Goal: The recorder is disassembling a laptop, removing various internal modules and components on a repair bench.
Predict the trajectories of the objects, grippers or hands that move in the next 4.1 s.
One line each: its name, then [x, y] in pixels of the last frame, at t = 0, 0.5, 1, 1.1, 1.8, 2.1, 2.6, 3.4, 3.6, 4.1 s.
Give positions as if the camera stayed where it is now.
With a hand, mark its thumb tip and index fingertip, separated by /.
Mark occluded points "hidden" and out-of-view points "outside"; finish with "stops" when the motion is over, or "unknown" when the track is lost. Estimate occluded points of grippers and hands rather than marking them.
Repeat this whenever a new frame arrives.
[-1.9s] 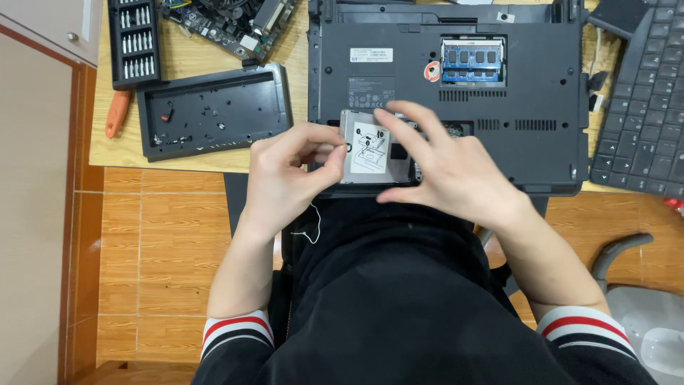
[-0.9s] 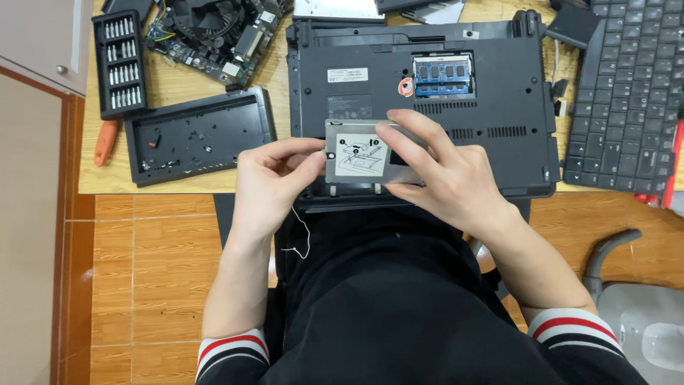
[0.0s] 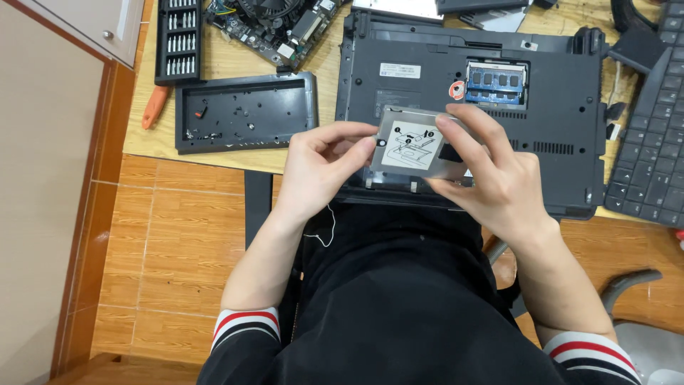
silver hard drive in caddy: [420, 144] [423, 143] [447, 129] [443, 130] [334, 152] [93, 116] [137, 102] [144, 82] [142, 67] [130, 96]
black screwdriver bit holder: [178, 38] [178, 38] [178, 38] [178, 38] [178, 38] [178, 38] [178, 38] [181, 48] [189, 49] [161, 32]
orange-handled scraper: [155, 105] [155, 105] [155, 105] [155, 105] [155, 105] [155, 105] [155, 105] [155, 105] [155, 105] [150, 62]
left hand: [370, 144]/[377, 130] [373, 145]/[379, 130] [368, 140]/[384, 128] [363, 137]/[382, 126] [343, 187]/[327, 115] [121, 120]/[66, 101] [156, 102]/[113, 86] [164, 90]/[116, 59] [161, 79]/[123, 38] [160, 111]/[108, 71]
right hand: [428, 173]/[447, 119] [433, 171]/[445, 117] [448, 183]/[454, 115] [446, 182]/[451, 117] [395, 205]/[392, 134] [430, 173]/[430, 123] [426, 178]/[424, 132] [435, 174]/[432, 130] [435, 173]/[432, 130] [385, 188]/[376, 152]

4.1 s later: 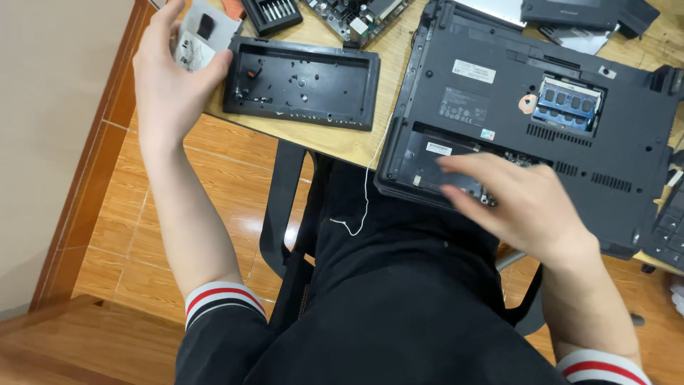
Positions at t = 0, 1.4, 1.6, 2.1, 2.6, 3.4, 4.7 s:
silver hard drive in caddy: [200, 40] [296, 77] [314, 144] [307, 124] stops
orange-handled scraper: [232, 7] [237, 32] stops
black plastic tray with screws: [301, 83] [335, 70] [325, 69] [338, 61] stops
silver precision screwdriver: hidden hidden hidden [667, 92] [609, 138] [610, 155] [581, 168]
left hand: [225, 62]/[185, 7] [307, 107]/[291, 47] [315, 169]/[332, 123] [371, 171]/[389, 135] [479, 206]/[502, 182] [475, 221]/[504, 178] [474, 222]/[503, 173]
right hand: [450, 190]/[452, 152] [358, 122]/[372, 100] [358, 122]/[369, 96] [655, 58]/[619, 58] [644, 109]/[614, 121] [656, 127]/[628, 134] [581, 163]/[595, 151]

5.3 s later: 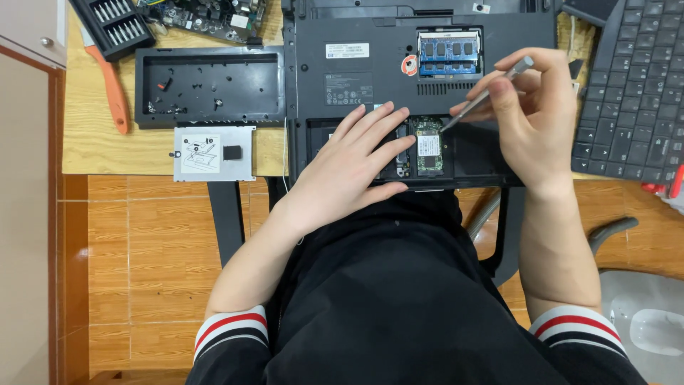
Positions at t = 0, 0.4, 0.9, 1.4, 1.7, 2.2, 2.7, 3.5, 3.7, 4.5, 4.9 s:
silver precision screwdriver: [486, 95] [477, 105] [469, 111] [468, 107] [471, 101] [473, 105] [473, 103] [478, 106] [474, 106] [475, 112] [478, 119]
left hand: [404, 191]/[411, 138] [405, 190]/[410, 137] [404, 189]/[411, 136] [431, 146]/[440, 113] [472, 116]/[484, 85] [487, 117]/[454, 101] [476, 123]/[449, 109] [478, 122]/[486, 95] [477, 119]/[466, 105] [481, 127]/[469, 106] [481, 130]/[450, 115]
right hand: [498, 79]/[506, 70] [474, 89]/[499, 78] [464, 103]/[481, 91] [464, 107]/[461, 86] [476, 101]/[496, 75] [478, 100]/[487, 85] [484, 96]/[491, 81] [479, 96]/[498, 89] [477, 97]/[496, 90] [480, 96]/[511, 104] [473, 106]/[511, 115]

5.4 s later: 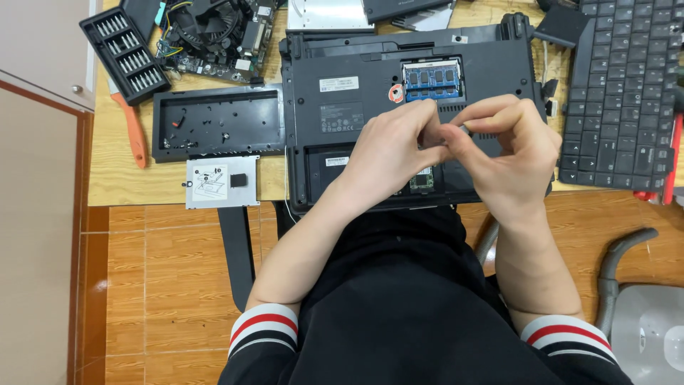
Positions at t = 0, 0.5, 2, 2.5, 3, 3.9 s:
small green wireless card: [422, 174] [422, 174] [404, 121] [421, 130] [458, 113] [396, 152]
left hand: [458, 149]/[430, 135] [426, 154]/[428, 140] [400, 101]/[403, 97] [404, 118]/[403, 104] [231, 107]/[225, 109] [387, 150]/[389, 116]
right hand: [444, 129]/[478, 133] [466, 116]/[506, 119] [422, 150]/[424, 135] [417, 136]/[441, 149] [455, 117]/[473, 131] [410, 164]/[411, 146]

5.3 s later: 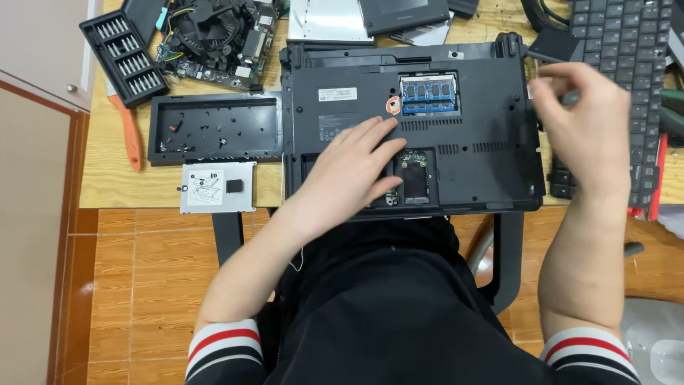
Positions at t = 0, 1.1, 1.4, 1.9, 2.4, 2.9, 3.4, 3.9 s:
blue RAM module: [429, 91] [429, 91] [434, 82] stops
blue RAM module: [430, 107] [430, 107] [430, 107] [430, 107] [430, 107] [430, 107] [439, 95] [438, 94]
left hand: [398, 180]/[401, 138] [416, 84]/[415, 52] [413, 85]/[415, 51] [421, 101]/[422, 46] [420, 97]/[421, 45] [415, 91]/[426, 46] [413, 89]/[427, 58] [416, 92]/[419, 72]
right hand: [535, 83]/[545, 75] [464, 84]/[479, 96] [471, 85]/[483, 99] [463, 100]/[484, 108] [460, 96]/[475, 98] [455, 99]/[474, 93] [466, 95]/[492, 104] [463, 97]/[475, 81]

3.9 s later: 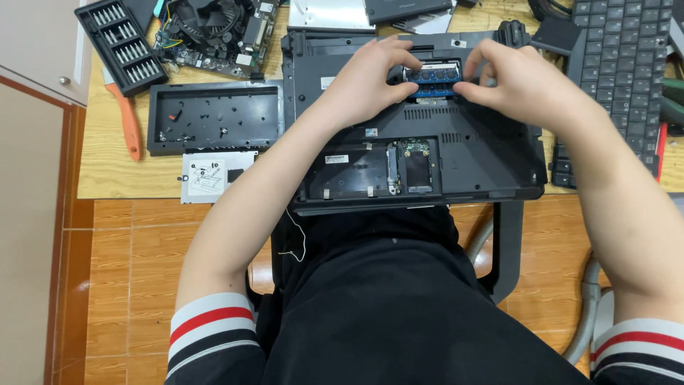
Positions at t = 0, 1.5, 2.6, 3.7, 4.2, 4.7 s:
blue RAM module: [434, 75] [482, 80] [446, 178] hidden hidden [477, 27]
blue RAM module: [435, 91] [445, 87] [434, 161] hidden hidden hidden
left hand: [413, 89]/[415, 69] [422, 98]/[418, 96] [424, 184]/[424, 179] [396, 190]/[398, 189] [225, 129]/[228, 132] [267, 132]/[245, 94]
right hand: [459, 93]/[471, 78] [491, 95]/[500, 89] [456, 195]/[453, 174] [543, 1]/outside [550, 14]/[554, 5] unknown

